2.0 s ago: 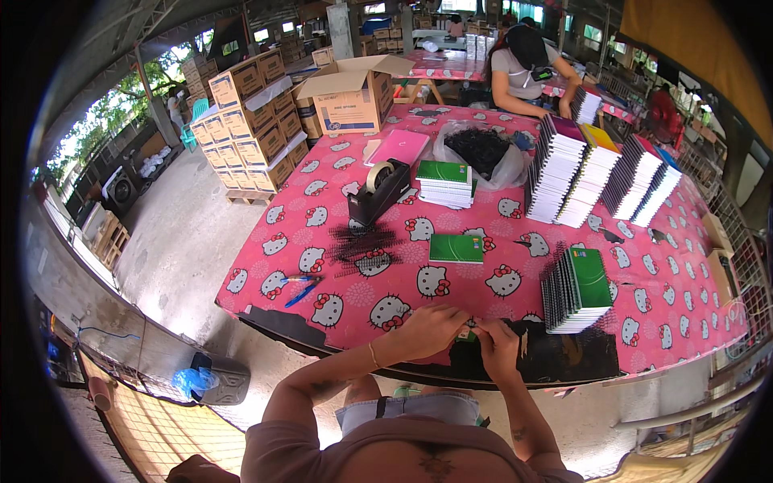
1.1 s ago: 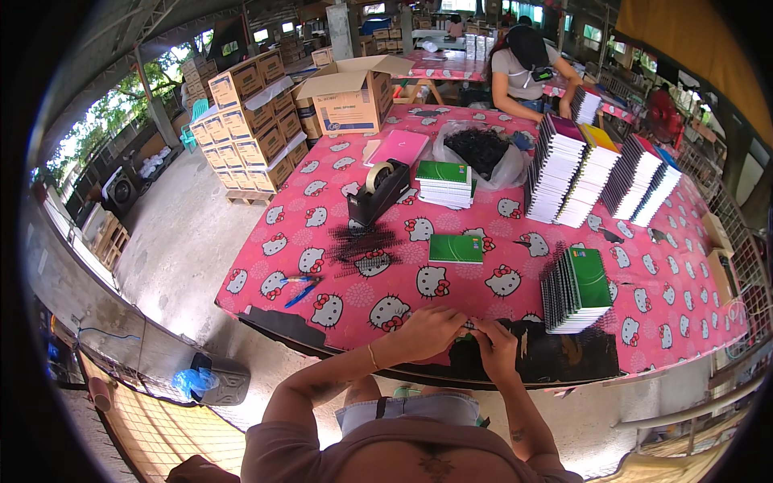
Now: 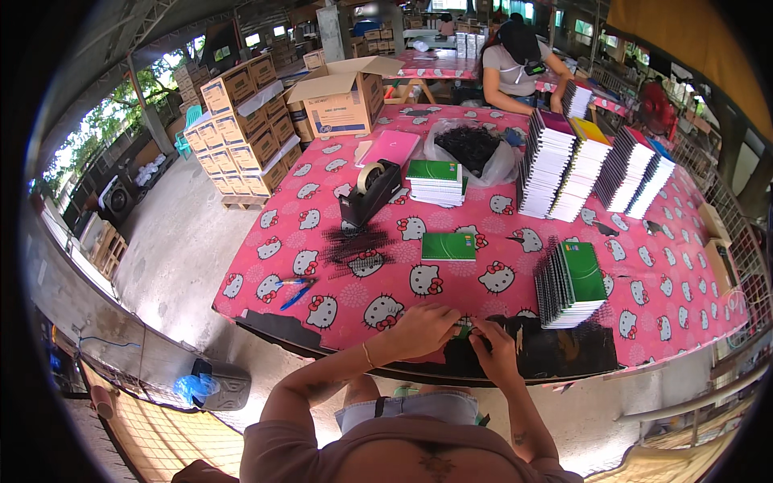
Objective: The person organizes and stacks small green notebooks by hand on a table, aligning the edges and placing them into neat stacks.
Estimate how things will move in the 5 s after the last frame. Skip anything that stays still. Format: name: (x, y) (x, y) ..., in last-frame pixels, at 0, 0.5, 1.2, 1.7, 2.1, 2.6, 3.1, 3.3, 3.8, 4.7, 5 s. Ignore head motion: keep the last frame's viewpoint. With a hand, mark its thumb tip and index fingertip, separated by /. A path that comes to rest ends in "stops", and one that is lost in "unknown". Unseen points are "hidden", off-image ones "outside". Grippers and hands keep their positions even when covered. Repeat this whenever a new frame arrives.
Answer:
small green notebook: (459, 328) (460, 320) (582, 268) stops
small green notebook: (449, 245) (449, 245) (449, 245) (444, 243) (470, 322) (458, 318) (457, 321) (456, 320) (454, 321) (458, 325) (453, 330)
black spiral binding coil: hidden hidden hidden hidden hidden (399, 278) (413, 302) (419, 299) (429, 304) (444, 307) (448, 310)
left hand: (455, 332)/(454, 320) (447, 312)/(457, 303) (556, 285)/(575, 282) (437, 261)/(443, 252) (412, 277)/(415, 265) (402, 285)/(404, 275) (413, 307)/(413, 301) (419, 305)/(421, 294) (427, 317)/(431, 302) (444, 318)/(441, 282) (445, 327)/(433, 277)
right hand: (473, 339)/(474, 320) (584, 323)/(591, 308) (585, 305)/(603, 288) (576, 335)/(582, 324) (479, 327)/(489, 320) (464, 323)/(475, 301) (461, 327)/(463, 312) (462, 329)/(462, 317) (465, 328)/(462, 315) (466, 330)/(466, 314) (459, 329)/(459, 314)

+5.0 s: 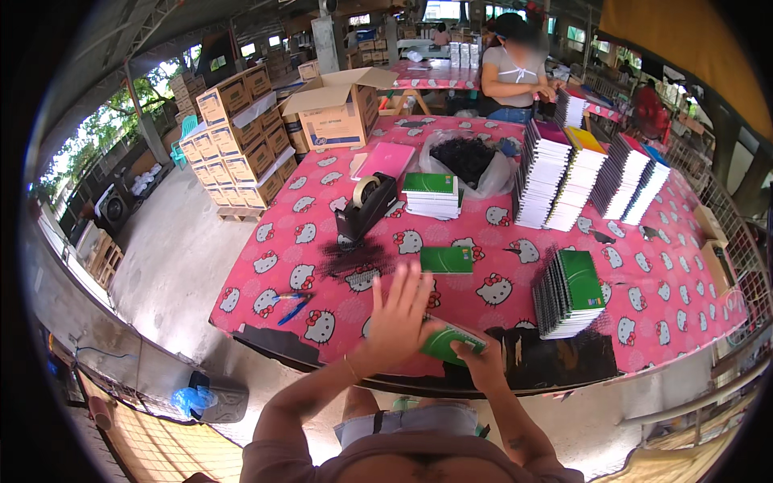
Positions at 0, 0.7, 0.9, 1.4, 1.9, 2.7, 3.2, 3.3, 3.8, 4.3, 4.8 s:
small green notebook: (452, 343) (458, 341) (452, 329) (449, 321) (444, 328) (461, 339) (460, 336) (460, 337) (482, 292) (610, 267) (584, 276)
black spiral binding coil: (446, 324) (460, 323) (454, 314) (452, 309) (447, 321) (467, 333) (466, 331) (466, 331) hidden hidden hidden
left hand: (443, 340)/(430, 291) (460, 359)/(446, 304) (464, 386)/(458, 327) (468, 375)/(464, 322) (462, 380)/(463, 338) (463, 343)/(463, 333) (456, 338)/(463, 327) (455, 338)/(463, 327) (469, 295)/(477, 284) (612, 236)/(614, 219) (498, 252)/(497, 243)
right hand: (457, 342)/(457, 327) (456, 341)/(458, 317) (457, 340)/(460, 313) (456, 334)/(456, 314) (451, 340)/(451, 328) (479, 341)/(477, 333) (475, 336)/(479, 330) (473, 338)/(476, 328) (566, 329)/(580, 312) (611, 286)/(634, 256) (567, 308)/(585, 289)

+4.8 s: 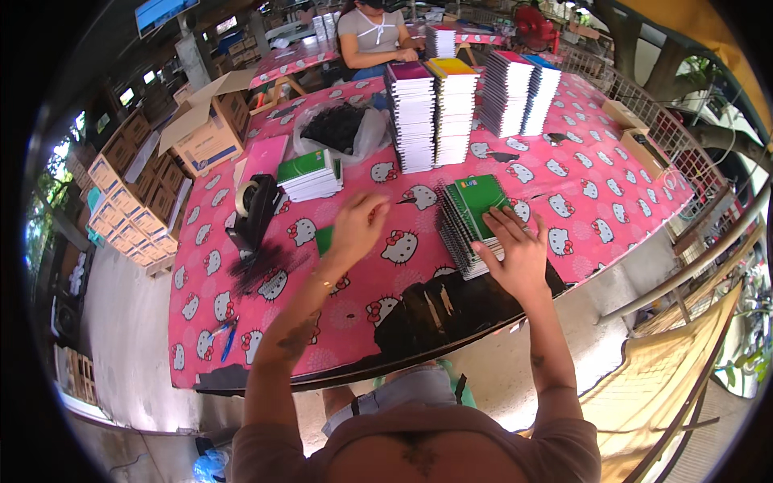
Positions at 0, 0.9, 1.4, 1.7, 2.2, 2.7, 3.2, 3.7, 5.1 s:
small green notebook: (331, 238) (384, 339) (371, 319) (375, 314) (372, 309) (373, 308) (369, 309) (367, 313) (367, 316)
black spiral binding coil: hidden hidden hidden hidden (278, 272) (308, 289) (325, 307) (331, 306) (334, 310)
left hand: (386, 210)/(383, 201) (386, 367)/(385, 332) (365, 326)/(362, 305) (289, 281)/(284, 268) (285, 282)/(281, 276) (318, 297)/(315, 284) (329, 314)/(328, 302) (334, 308)/(331, 298) (337, 318)/(340, 311)
right hand: (476, 244)/(491, 218) (406, 361)/(392, 325) (380, 321)/(378, 302) (388, 314)/(387, 304) (384, 310)/(378, 299) (384, 311)/(376, 297) (382, 312)/(374, 300) (382, 315)/(374, 305) (383, 319)/(373, 306)

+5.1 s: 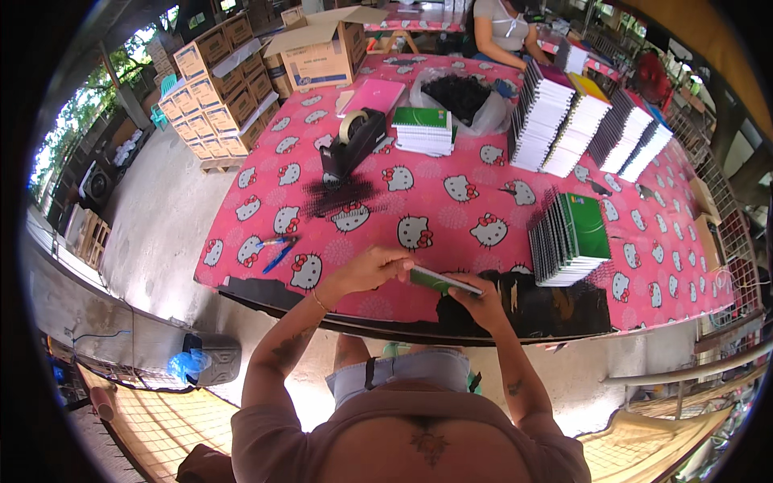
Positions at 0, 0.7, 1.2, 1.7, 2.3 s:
black spiral binding coil: (411, 264) (418, 267) (433, 268) (445, 265) (448, 267)
left hand: (411, 273)/(415, 267) (414, 274)/(418, 260) (425, 285)/(421, 255) (431, 292)/(418, 248) (441, 314)/(431, 261)

